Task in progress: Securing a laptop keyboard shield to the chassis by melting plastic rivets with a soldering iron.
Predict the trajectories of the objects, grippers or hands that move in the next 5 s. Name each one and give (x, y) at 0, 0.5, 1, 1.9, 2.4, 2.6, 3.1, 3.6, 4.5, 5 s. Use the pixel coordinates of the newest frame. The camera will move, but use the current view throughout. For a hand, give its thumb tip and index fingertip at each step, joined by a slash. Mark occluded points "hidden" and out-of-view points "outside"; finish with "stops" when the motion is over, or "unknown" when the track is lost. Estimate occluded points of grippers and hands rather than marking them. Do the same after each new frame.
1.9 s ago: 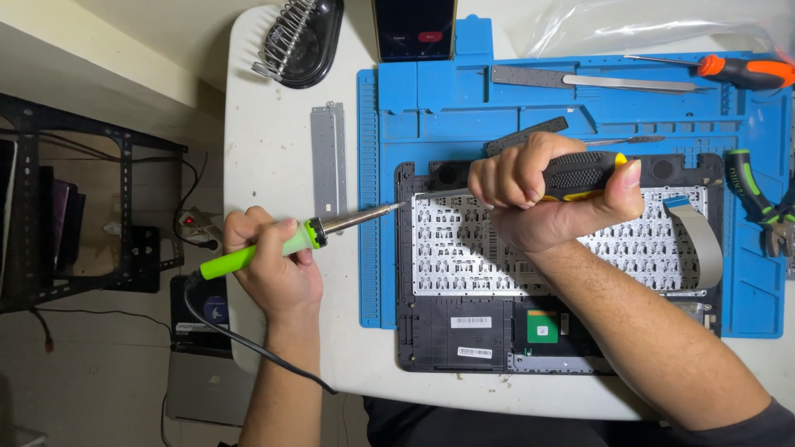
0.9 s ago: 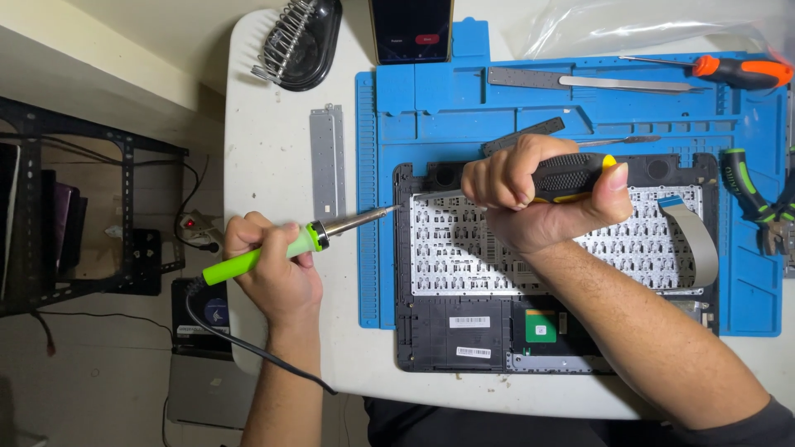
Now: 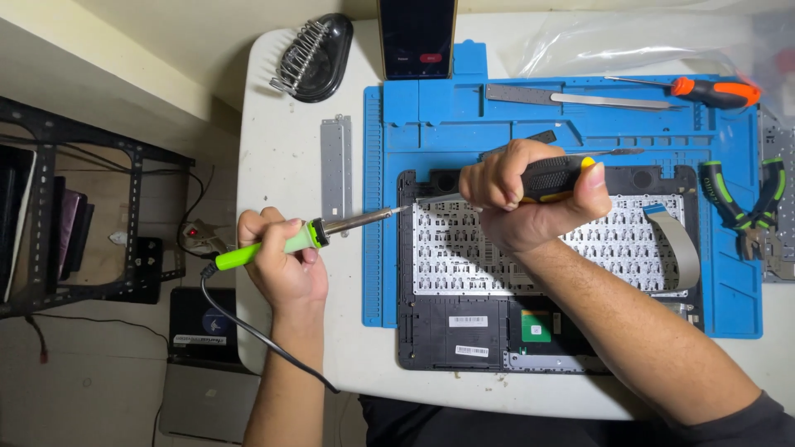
black and yellow screwdriver: (530, 180) (563, 185) (566, 187) (535, 192) (529, 201) (527, 205) (532, 202) stops
left hand: (296, 221)/(268, 245) (307, 219)/(287, 243) (309, 218)/(290, 240) (285, 229)/(263, 252) (289, 230)/(270, 251) (299, 229)/(277, 250) (305, 228)/(285, 249) (309, 229)/(288, 252) (307, 229)/(286, 251) (303, 228)/(281, 253)
right hand: (604, 168)/(516, 198) (640, 176)/(550, 203) (645, 178)/(555, 204) (602, 182)/(526, 206) (593, 201)/(519, 219) (590, 207)/(515, 223) (596, 200)/(520, 220) stops

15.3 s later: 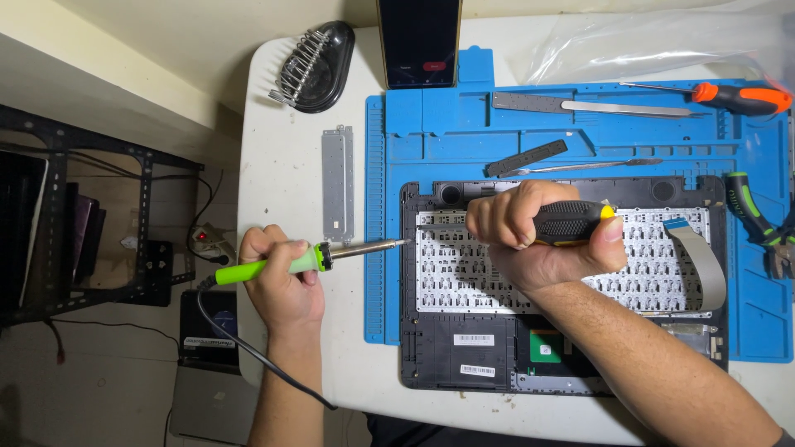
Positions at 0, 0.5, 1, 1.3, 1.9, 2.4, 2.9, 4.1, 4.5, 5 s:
green-handled soldering iron: (317, 257) (320, 257) (321, 261) (320, 262) (321, 261) (319, 263) (320, 264) (276, 259) (267, 256) (260, 257)
black and yellow screwdriver: (540, 222) (541, 222) (541, 223) (541, 223) (541, 223) (541, 222) (540, 222) (556, 293) (473, 231) (446, 230)
left hand: (302, 244)/(272, 267) (306, 244)/(277, 268) (307, 247)/(275, 273) (306, 247)/(274, 274) (305, 250)/(273, 275) (303, 252)/(271, 276) (302, 254)/(271, 280) (252, 257)/(237, 285) (242, 251)/(221, 274) (233, 253)/(214, 276)
right hand: (621, 224)/(530, 240) (621, 224)/(530, 240) (623, 224)/(531, 241) (622, 224)/(530, 241) (622, 224)/(532, 241) (622, 224)/(532, 241) (623, 224)/(532, 241) (490, 377)/(502, 280) (458, 256)/(434, 234) (426, 247)/(412, 219)

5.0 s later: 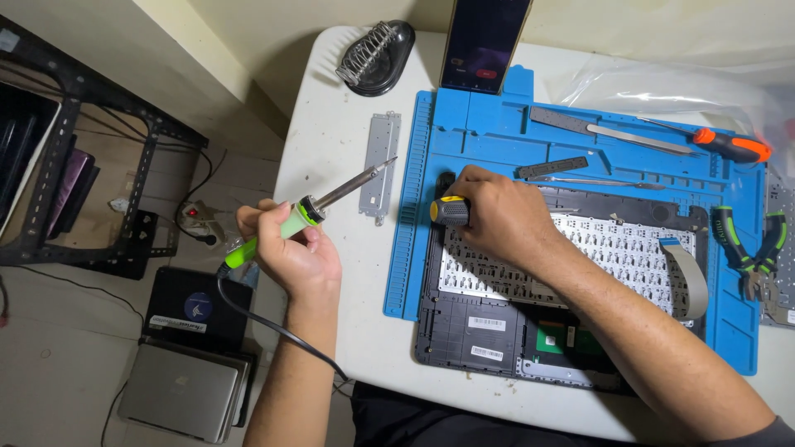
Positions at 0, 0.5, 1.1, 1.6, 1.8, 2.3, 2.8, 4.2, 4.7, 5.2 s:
green-handled soldering iron: (306, 214) (308, 211) (312, 210) (316, 215) (314, 215) (314, 215) (317, 215) (326, 218) stops
black and yellow screwdriver: (482, 215) (512, 230) (549, 209) (585, 213) (508, 225) (476, 220) (495, 233) (531, 221) (495, 235) (513, 223)
left hand: (283, 205)/(259, 223) (287, 201)/(262, 221) (294, 203)/(266, 223) (296, 208)/(270, 230) (292, 207)/(268, 230) (294, 208)/(267, 230) (297, 207)/(270, 227) (305, 208)/(276, 229) stops
right hand: (461, 228)/(451, 201) (481, 246)/(472, 221) (497, 220)/(498, 198) (515, 214)/(547, 216) (478, 238)/(467, 223) (462, 240)/(439, 217) (480, 256)/(455, 232) (509, 233)/(490, 208) (474, 252)/(460, 222) (491, 243)/(477, 209)

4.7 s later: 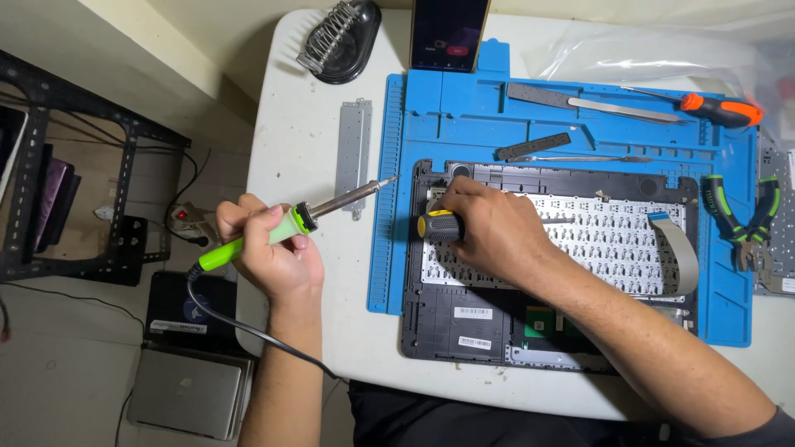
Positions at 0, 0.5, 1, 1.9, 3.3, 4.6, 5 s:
green-handled soldering iron: (298, 220) (298, 219) (297, 219) (304, 224) (334, 217) stops
black and yellow screwdriver: (476, 225) (493, 212) (518, 189) (585, 179) (584, 188) (576, 207) (568, 231)
left hand: (275, 212)/(245, 235) (274, 210)/(247, 234) (273, 212)/(246, 234) (280, 215)/(255, 240) (306, 209)/(275, 230) (311, 211)/(279, 235) (315, 216)/(284, 239)
right hand: (456, 244)/(439, 214) (471, 234)/(456, 199) (483, 207)/(476, 188) (602, 160)/(589, 191) (571, 160)/(565, 198) (565, 189)/(560, 217) (565, 214)/(556, 243)

